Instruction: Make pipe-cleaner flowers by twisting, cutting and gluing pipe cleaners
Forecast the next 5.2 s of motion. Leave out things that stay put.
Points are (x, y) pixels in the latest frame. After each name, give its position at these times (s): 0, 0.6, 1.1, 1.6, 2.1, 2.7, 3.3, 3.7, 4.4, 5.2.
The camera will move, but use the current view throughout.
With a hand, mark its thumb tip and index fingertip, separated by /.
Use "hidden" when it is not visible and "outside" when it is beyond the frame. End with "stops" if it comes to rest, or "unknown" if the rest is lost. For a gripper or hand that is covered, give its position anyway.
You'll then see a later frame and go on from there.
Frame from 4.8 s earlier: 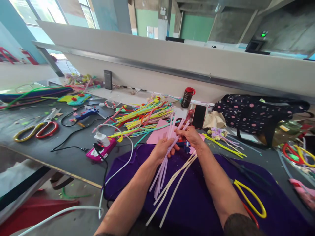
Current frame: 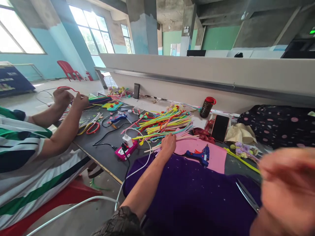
bunch of pale pink pipe cleaners: (175, 138) (164, 131) stops
bunch of cream pipe cleaners: (161, 146) (152, 148) stops
yellow pipe cleaner: hidden hidden hidden (161, 119) (176, 109) (159, 118) (159, 119) (160, 119) (183, 103) (187, 149)
yellow pipe cleaner: hidden hidden hidden hidden hidden hidden hidden hidden (179, 113) (188, 155)
left hand: (174, 140)/(176, 140) (173, 139)/(174, 139) (174, 139)/(174, 139) (172, 134)/(173, 126) (171, 136)/(167, 128) (171, 136)/(169, 131) (172, 136)/(169, 131) (171, 136)/(169, 131) (170, 135)/(169, 131) (183, 132)/(189, 135)

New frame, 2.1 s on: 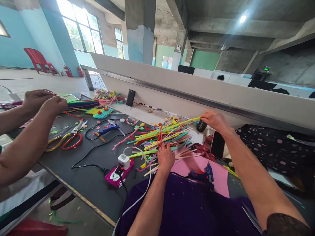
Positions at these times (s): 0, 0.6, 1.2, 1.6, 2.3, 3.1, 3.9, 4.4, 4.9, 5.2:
yellow pipe cleaner: (180, 125) (160, 132) (159, 132) (160, 133) (187, 118) (199, 173) (203, 202) (208, 208) (210, 210) (209, 211)
yellow pipe cleaner: hidden hidden hidden hidden (183, 128) (201, 181) (201, 203) (206, 211) (208, 214) (207, 213)
yellow pipe cleaner: hidden hidden hidden hidden hidden (197, 165) (202, 199) (208, 204) stops
left hand: (173, 154)/(169, 144) (173, 154)/(170, 147) (174, 153)/(170, 147) (174, 153)/(170, 147) (172, 152)/(170, 147) (195, 153)/(200, 156) (211, 176)/(215, 177) (218, 184)/(221, 185) (221, 187)/(223, 189) (221, 187)/(222, 188)
right hand: (200, 119)/(198, 119) (173, 131)/(172, 132) (176, 136)/(172, 135) (175, 136)/(174, 137) (201, 122)/(199, 122) (198, 184)/(195, 187) (228, 206)/(225, 200) (232, 215)/(231, 213) (290, 227)/(285, 214) (290, 230)/(278, 215)

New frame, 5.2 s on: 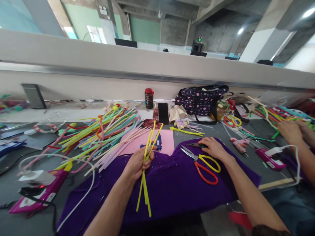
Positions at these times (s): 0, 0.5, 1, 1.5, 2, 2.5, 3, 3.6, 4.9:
yellow pipe cleaner: (145, 170) (142, 171) (145, 171) (147, 175) (153, 180) (158, 189) (151, 187) (141, 184) (152, 184)
yellow pipe cleaner: (143, 173) (142, 175) (144, 176) (148, 180) (153, 183) (166, 184) (152, 190) (141, 187) (114, 147)
yellow pipe cleaner: (145, 167) (143, 167) (146, 167) (147, 169) (147, 171) (103, 145) hidden hidden hidden
left hand: (152, 148)/(156, 148) (151, 148)/(156, 148) (156, 152)/(162, 155) (153, 149)/(163, 153) (156, 154)/(161, 158) (127, 132)/(128, 132) (159, 150)/(158, 155) (159, 155)/(157, 158) (162, 157)/(159, 160)
right hand: (203, 148)/(198, 144) (204, 153)/(199, 149) (161, 137)/(158, 139) (163, 140)/(162, 144) (164, 141)/(165, 147) (161, 146)/(161, 154) (161, 144)/(161, 148) (162, 143)/(161, 148) (161, 147)/(161, 151)

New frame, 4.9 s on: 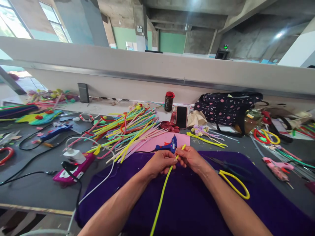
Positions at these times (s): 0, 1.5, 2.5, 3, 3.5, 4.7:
yellow pipe cleaner: (164, 187) (148, 200) (153, 197) (152, 200) (150, 203) (159, 193)
blue hot glue gun: (169, 146) (169, 146) (164, 149) (163, 148) (163, 148) (157, 145)
left hand: (178, 160)/(174, 162) (169, 178)/(170, 179) (169, 176)/(172, 177) (169, 176)/(171, 177) (168, 175)/(171, 177) (173, 161)/(174, 166)
right hand: (178, 150)/(177, 153) (176, 159)/(178, 160) (165, 150)/(165, 145) (163, 153)/(160, 150) (160, 154)/(158, 152) (179, 147)/(175, 149)

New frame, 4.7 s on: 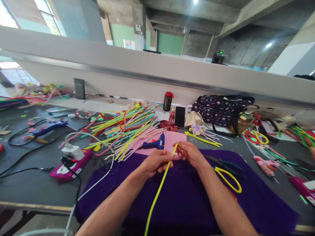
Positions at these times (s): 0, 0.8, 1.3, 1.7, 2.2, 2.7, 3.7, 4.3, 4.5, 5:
yellow pipe cleaner: (160, 186) (160, 190) (179, 199) (184, 189) (172, 181) (170, 179) (172, 182) stops
red and yellow handled scissors: (224, 178) (224, 178) (221, 176) (227, 174) (206, 147) (207, 156) (201, 162) (203, 159) (204, 161) (201, 163)
left hand: (174, 156)/(174, 161) (178, 154)/(175, 158) (197, 163)/(194, 165) (192, 158)/(189, 159) (182, 148)/(182, 146) (182, 148)/(183, 146) (183, 148)/(183, 148) (183, 148)/(183, 146) (183, 149)/(184, 147) (184, 150)/(183, 150)
right hand: (179, 144)/(175, 146) (216, 158)/(213, 156) (223, 183)/(218, 169) (233, 182)/(228, 162) (204, 148)/(198, 141) (200, 157)/(197, 151) (194, 165)/(192, 159) (197, 161)/(193, 159) (197, 162)/(194, 160) (193, 164)/(192, 162)

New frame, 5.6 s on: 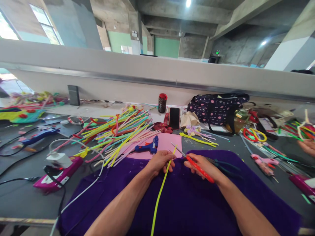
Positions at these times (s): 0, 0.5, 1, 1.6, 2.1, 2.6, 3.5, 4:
yellow pipe cleaner: (161, 190) (159, 195) (158, 197) (159, 193) (159, 192) (159, 192) (165, 192) (163, 189)
red and yellow handled scissors: (192, 163) (189, 167) (188, 169) (197, 161) (194, 166) (191, 165) (193, 161) (192, 166)
left hand: (177, 156)/(176, 160) (180, 157)/(177, 164) (177, 158)/(176, 166) (175, 153)/(175, 156) (176, 151)/(176, 152) (176, 153)/(176, 153) (176, 156)/(175, 160) (174, 151)/(174, 151)

